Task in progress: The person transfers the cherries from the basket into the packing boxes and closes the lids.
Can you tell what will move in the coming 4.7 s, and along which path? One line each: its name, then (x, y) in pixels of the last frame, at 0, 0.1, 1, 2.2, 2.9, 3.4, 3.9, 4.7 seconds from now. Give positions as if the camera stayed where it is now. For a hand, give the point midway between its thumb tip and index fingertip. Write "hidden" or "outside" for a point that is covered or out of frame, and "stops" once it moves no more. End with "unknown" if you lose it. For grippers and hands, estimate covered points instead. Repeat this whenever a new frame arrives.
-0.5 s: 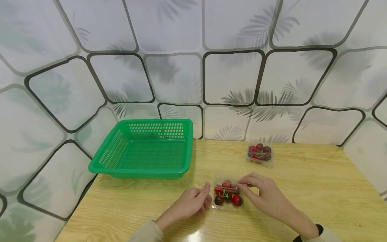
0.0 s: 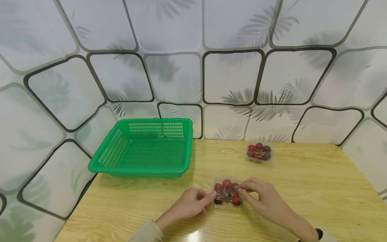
left hand: (213, 199) (213, 200) (213, 204) stops
right hand: (237, 191) (237, 192) (245, 207) (244, 212) (244, 211) (244, 212) (244, 213) (245, 202)

